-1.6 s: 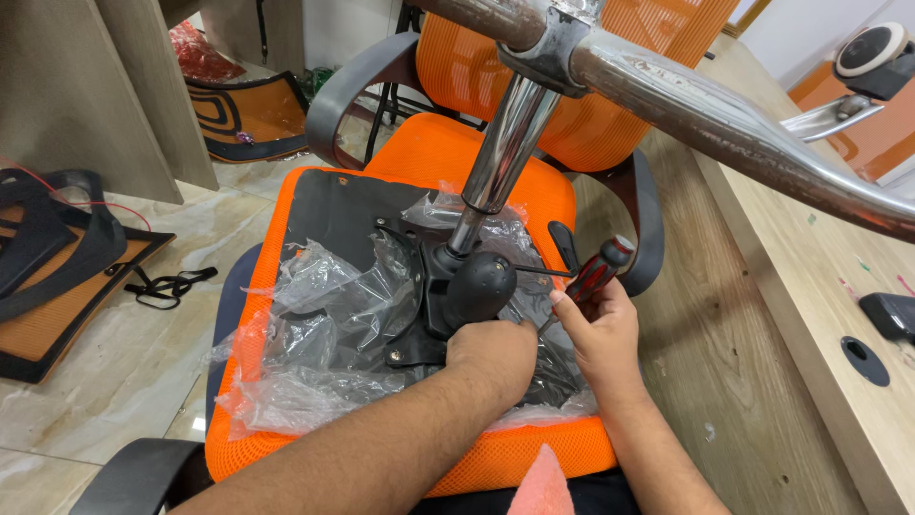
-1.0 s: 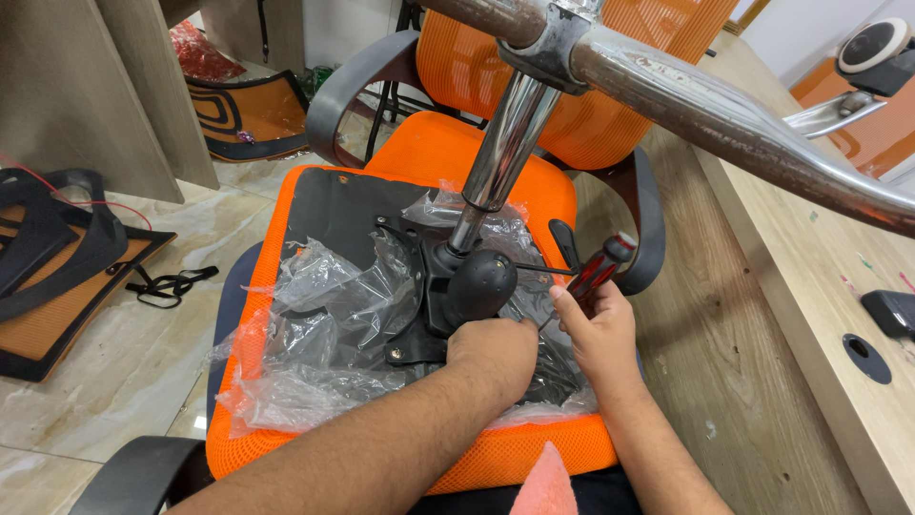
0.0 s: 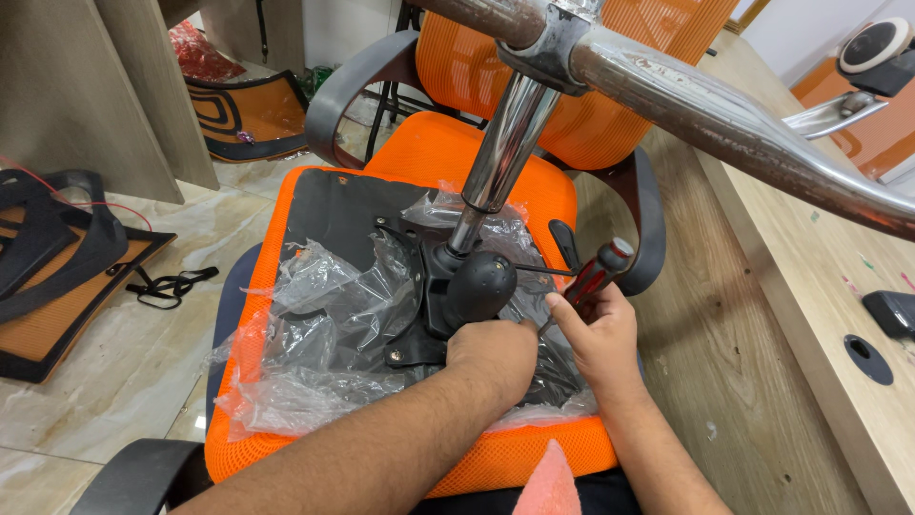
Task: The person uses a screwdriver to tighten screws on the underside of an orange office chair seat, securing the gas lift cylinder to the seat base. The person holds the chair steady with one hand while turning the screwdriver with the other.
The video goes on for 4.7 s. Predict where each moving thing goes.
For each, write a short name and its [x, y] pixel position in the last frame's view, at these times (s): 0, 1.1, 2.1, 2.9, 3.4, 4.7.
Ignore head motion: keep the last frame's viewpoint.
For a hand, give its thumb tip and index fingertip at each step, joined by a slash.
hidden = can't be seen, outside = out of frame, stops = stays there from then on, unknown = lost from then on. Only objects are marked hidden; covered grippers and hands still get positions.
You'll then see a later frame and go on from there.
right hand: [552, 300]/[564, 292] [552, 302]/[558, 286] [572, 299]/[562, 282] [554, 301]/[560, 289] [559, 305]/[558, 286] [558, 294]/[561, 289]

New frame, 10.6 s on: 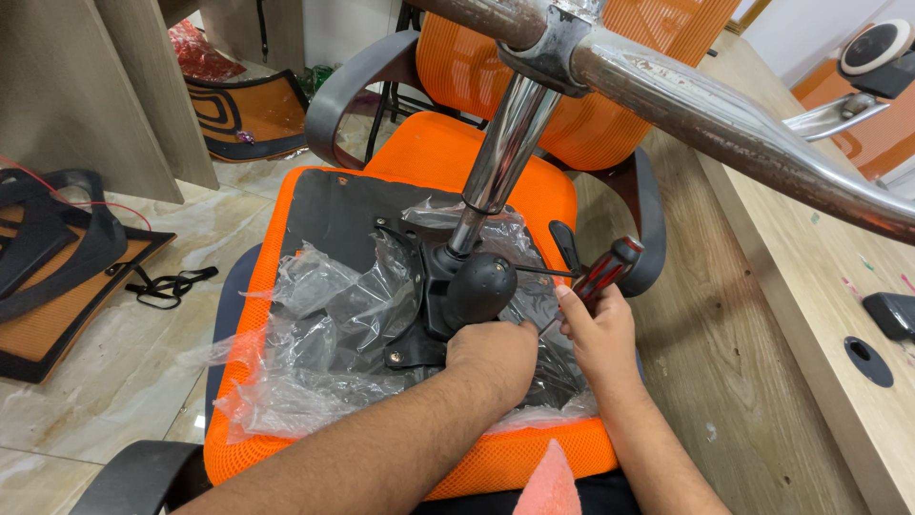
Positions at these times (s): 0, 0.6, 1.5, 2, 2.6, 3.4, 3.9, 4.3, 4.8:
right hand: [564, 292]/[570, 292] [562, 291]/[567, 296] [561, 306]/[560, 281] [568, 296]/[565, 279] [574, 296]/[562, 281] [572, 305]/[563, 283] [570, 289]/[570, 285] [555, 304]/[572, 286] [577, 309]/[571, 273]

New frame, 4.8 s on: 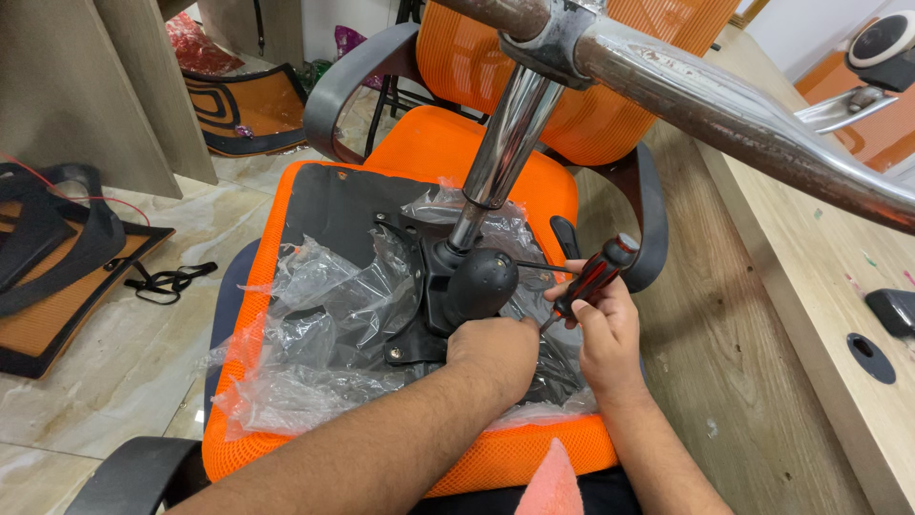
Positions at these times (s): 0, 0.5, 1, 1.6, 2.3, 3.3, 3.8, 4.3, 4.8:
left hand: [510, 364]/[517, 342] [511, 359]/[518, 340] [513, 357]/[519, 341] [512, 360]/[519, 339] [504, 359]/[513, 343] [560, 371]/[564, 347] [529, 280]/[555, 257] [507, 247]/[534, 207] [505, 262]/[544, 216]
right hand: [580, 306]/[574, 269] [575, 285]/[580, 274] [560, 295]/[566, 282] [558, 290]/[556, 272] [565, 295]/[559, 272] [581, 295]/[567, 281] stops

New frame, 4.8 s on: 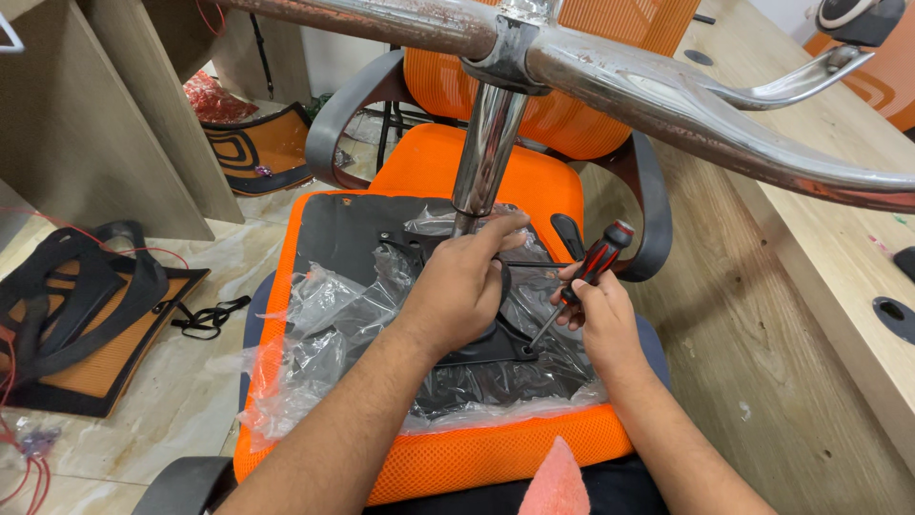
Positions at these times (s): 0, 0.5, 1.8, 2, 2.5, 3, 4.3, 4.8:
red and black screwdriver: [586, 276] [586, 274] [587, 276] [586, 274] [580, 274] [575, 270] [587, 252] [542, 311]
left hand: [491, 264]/[520, 217] [492, 259]/[498, 218] [494, 261]/[495, 245] [496, 263]/[495, 248] [495, 268]/[495, 251] [506, 262]/[500, 251] [524, 375]/[511, 368] [520, 373]/[526, 345]
right hand: [581, 285]/[566, 276] [581, 283]/[566, 274] [581, 283]/[567, 276] [581, 283]/[566, 276] [556, 282]/[560, 279] [549, 287]/[561, 278] [578, 273]/[576, 259] [537, 333]/[549, 316]

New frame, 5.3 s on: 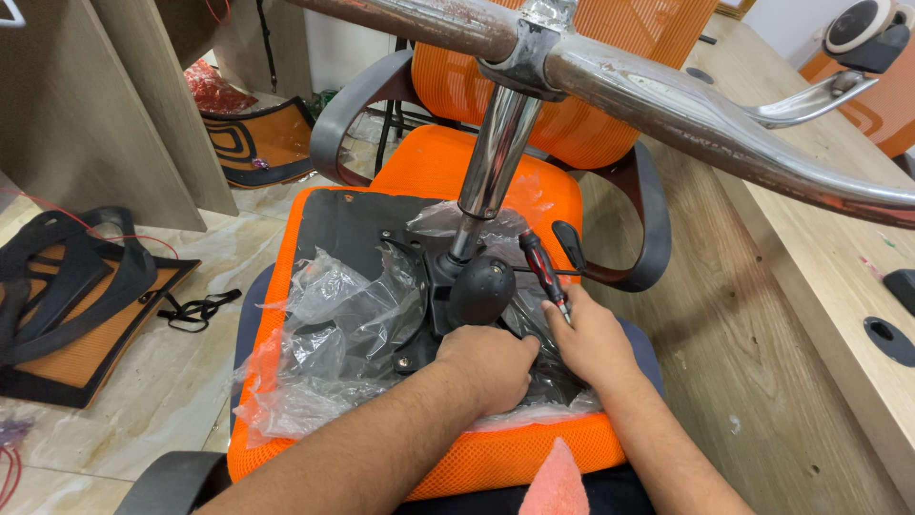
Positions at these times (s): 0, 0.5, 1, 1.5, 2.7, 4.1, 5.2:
red and black screwdriver: [552, 286] [561, 281] [547, 310] [549, 311] [551, 308] [553, 307] [549, 315]
right hand: [546, 307]/[557, 292] [552, 298]/[566, 299] [538, 326]/[553, 323] [537, 325]/[559, 331] [536, 322]/[561, 330] [539, 318]/[560, 323] [536, 331]/[558, 331]

